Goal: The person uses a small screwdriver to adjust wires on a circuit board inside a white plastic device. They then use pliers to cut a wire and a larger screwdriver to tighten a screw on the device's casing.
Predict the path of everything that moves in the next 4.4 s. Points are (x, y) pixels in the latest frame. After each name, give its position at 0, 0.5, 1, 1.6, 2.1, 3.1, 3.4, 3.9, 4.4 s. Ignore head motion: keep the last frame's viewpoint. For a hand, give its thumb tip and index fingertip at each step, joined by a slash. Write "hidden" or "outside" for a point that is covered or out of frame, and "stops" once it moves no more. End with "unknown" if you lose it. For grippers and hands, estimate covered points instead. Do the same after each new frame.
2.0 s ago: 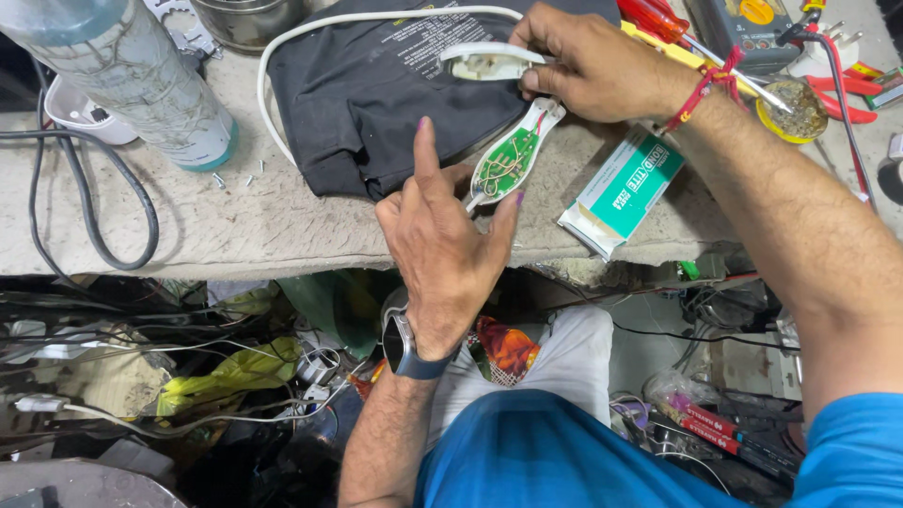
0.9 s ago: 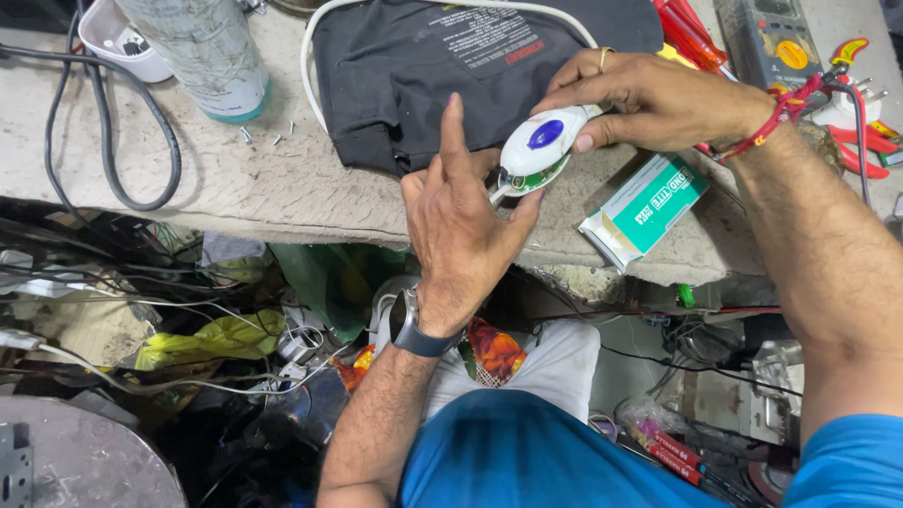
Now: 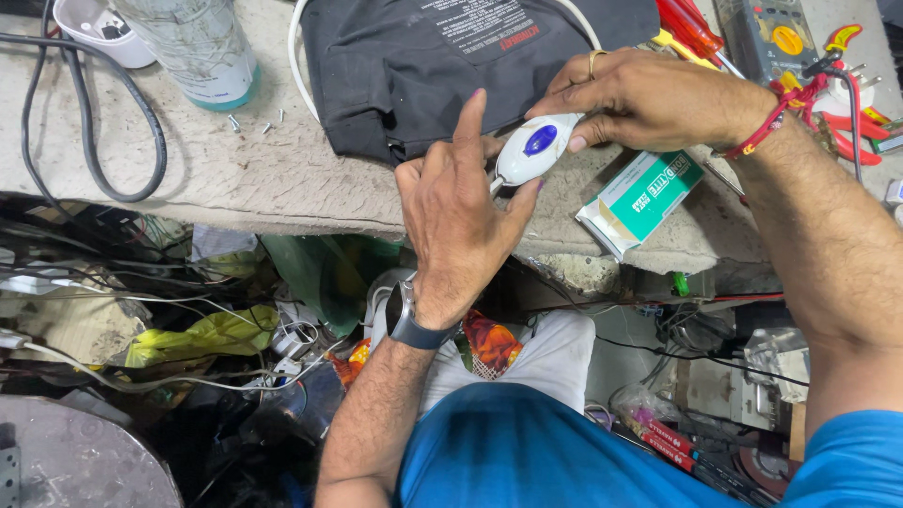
white plastic cover with blue button: (539, 145) (533, 151) (535, 151) (528, 156) (533, 153) (569, 138) (580, 141) (577, 151) (577, 167)
white corded casing with green circuit board: (528, 175) (526, 174) (533, 175) (524, 181) (528, 176) (569, 156) (581, 157) (578, 167) (579, 181)
left hand: (534, 187)/(476, 92) (513, 139)/(475, 91) (524, 165)/(503, 148) (523, 166)/(511, 178) (528, 159)/(516, 177) (538, 171)/(563, 120) (550, 165)/(572, 134) (552, 171)/(567, 144) (559, 188)/(570, 162)
right hand: (572, 150)/(533, 116) (572, 144)/(521, 120) (559, 162)/(520, 127) (557, 161)/(517, 132) (555, 188)/(509, 129) (569, 153)/(563, 98) (573, 158)/(569, 105) (569, 172)/(571, 114) (563, 182)/(575, 127)

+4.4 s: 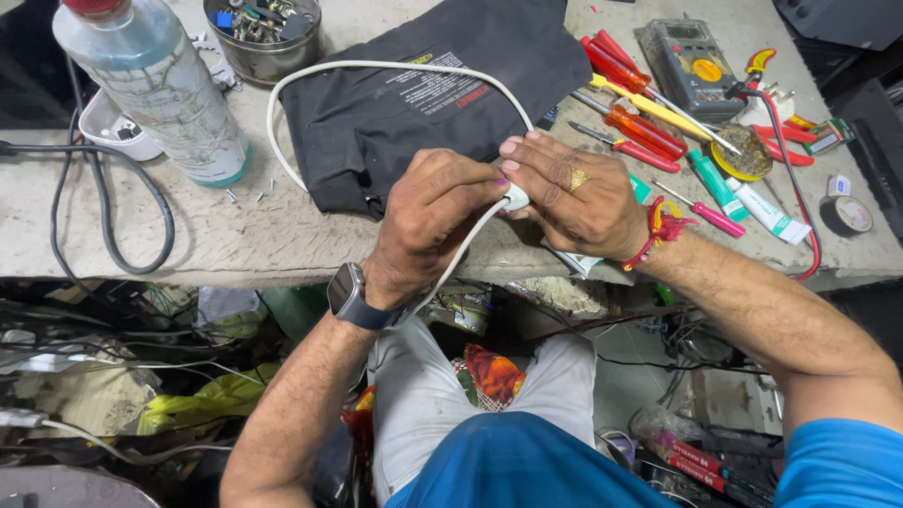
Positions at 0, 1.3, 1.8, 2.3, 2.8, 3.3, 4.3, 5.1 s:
white plastic cover with blue button: (515, 193) (505, 178) (489, 185) (475, 193) (482, 181) (469, 75) (398, 105) (398, 105)
white corded casing with green circuit board: (515, 205) (505, 196) (485, 205) (469, 209) (467, 202) (479, 179) (488, 183) (484, 187)
left hand: (501, 212)/(504, 190) (487, 237)/(464, 175) (498, 224)/(454, 161) (482, 220)/(418, 151) (493, 238)/(398, 153) (496, 241)/(404, 151) (497, 252)/(408, 154) (331, 289)/(327, 222)
right hand: (510, 207)/(508, 161) (519, 189)/(502, 159) (500, 201)/(485, 173) (498, 217)/(469, 185) (502, 201)/(451, 166) (481, 109)/(458, 55) (519, 208)/(467, 156) (515, 223)/(484, 156)

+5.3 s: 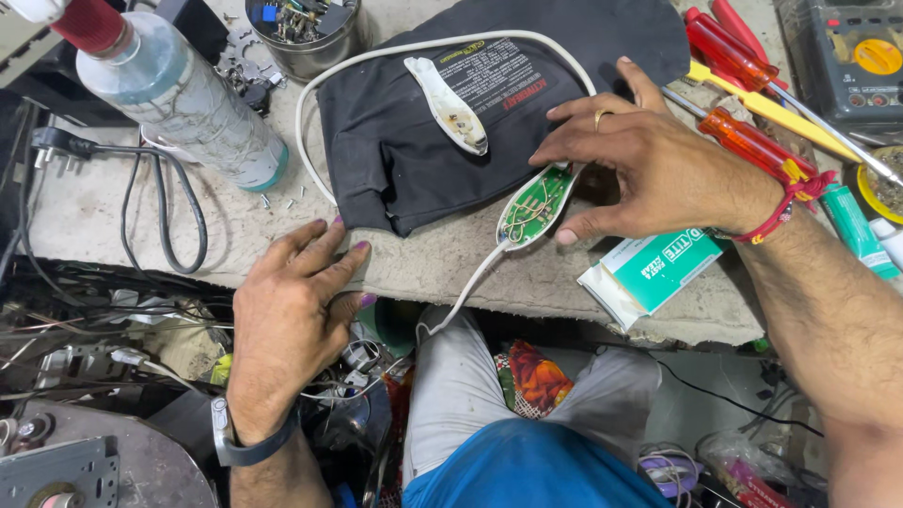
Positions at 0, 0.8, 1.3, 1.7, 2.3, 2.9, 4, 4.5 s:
white plastic cover with blue button: (447, 106) (447, 106) (447, 106) (454, 122) (554, 88) (603, 87) (639, 98) (646, 103)
left hand: (358, 302)/(364, 249) (353, 287)/(354, 274) (359, 231)/(341, 239) (452, 93)/(409, 53) (541, 103)/(530, 31) (566, 93)/(598, 58) (601, 119)/(639, 62) (609, 129)/(645, 62)
right hand: (567, 247)/(539, 164) (592, 209)/(579, 125) (611, 184)/(608, 102) (619, 177)/(622, 101) (615, 166)/(622, 79) (636, 116)/(637, 82) (623, 121)/(653, 144) (628, 124)/(650, 147)

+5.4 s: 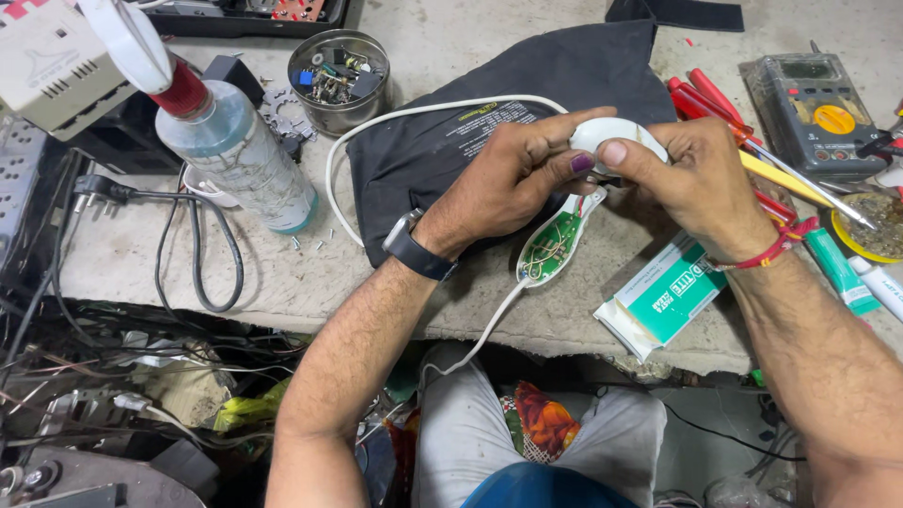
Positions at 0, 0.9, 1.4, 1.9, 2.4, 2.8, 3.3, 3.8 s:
white plastic cover with blue button: (618, 140) (588, 130) (575, 100) (585, 97) (585, 113) (600, 115) (601, 141) (602, 146)
left hand: (590, 159)/(616, 111) (574, 151)/(569, 100) (568, 128)/(543, 67) (573, 142)/(549, 77) (570, 140)/(544, 71) (581, 154)/(553, 64) (581, 171)/(587, 75) (578, 169)/(588, 80)
right hand: (611, 153)/(614, 174) (625, 154)/(599, 153) (580, 170)/(559, 148) (578, 159)/(562, 126) (597, 153)/(564, 156) (620, 161)/(588, 145) (604, 194)/(620, 124) (606, 195)/(623, 129)

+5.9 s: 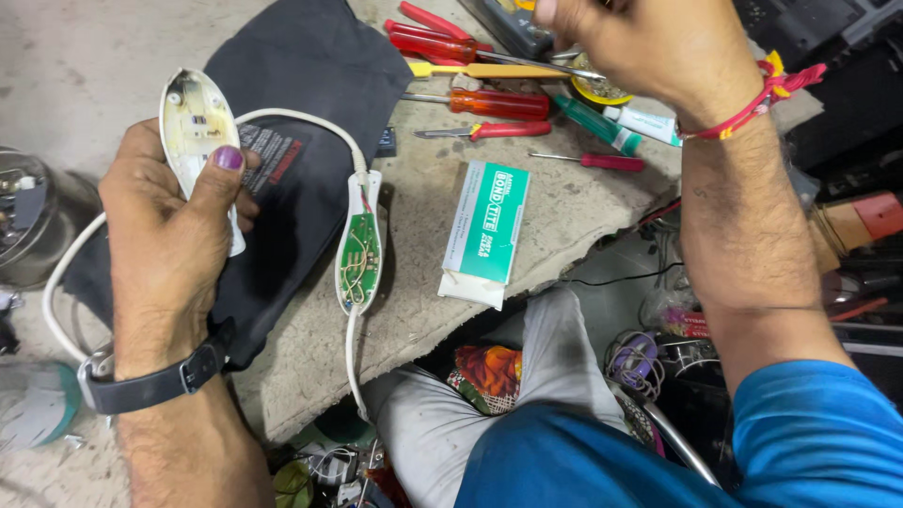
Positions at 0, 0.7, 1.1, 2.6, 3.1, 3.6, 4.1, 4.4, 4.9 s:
white plastic cover with blue button: (202, 148) (256, 194) (276, 195) (276, 197) (274, 197) (275, 184) stops
red-handled needle-nose pliers: (579, 52) (579, 52) (579, 52) (666, 34) (573, 74) (165, 251) outside outside outside
left hand: (233, 146)/(214, 128) (270, 209)/(265, 186) (302, 233)/(284, 185) (303, 231)/(287, 190) (300, 227)/(273, 178) (310, 220)/(274, 173) (306, 220)/(278, 182) (310, 219)/(282, 183) (308, 219)/(279, 175)
right hand: (553, 35)/(555, 14) (502, 136)/(498, 116) (496, 58)/(490, 42) (668, 60)/(658, 35) unknown

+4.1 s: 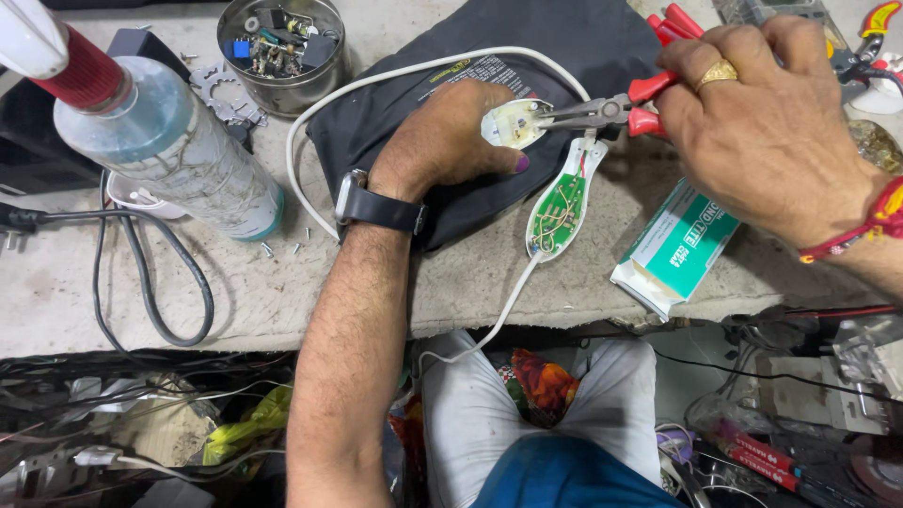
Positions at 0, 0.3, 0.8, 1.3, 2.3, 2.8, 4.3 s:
red-handled needle-nose pliers: (635, 107) (606, 103) (587, 105) (589, 106) (584, 124) (578, 117) (836, 122)
left hand: (522, 169)/(512, 125) (524, 170)/(514, 128) (523, 169)/(517, 119) (525, 169)/(519, 118) (521, 175)/(519, 125) (520, 171)/(519, 117) (497, 139)/(504, 91)
right hand: (682, 114)/(685, 92) (649, 114)/(665, 91) (632, 121)/(648, 94) (640, 125)/(653, 95) (643, 135)/(661, 108) (626, 139)/(645, 104) (774, 161)/(823, 139)

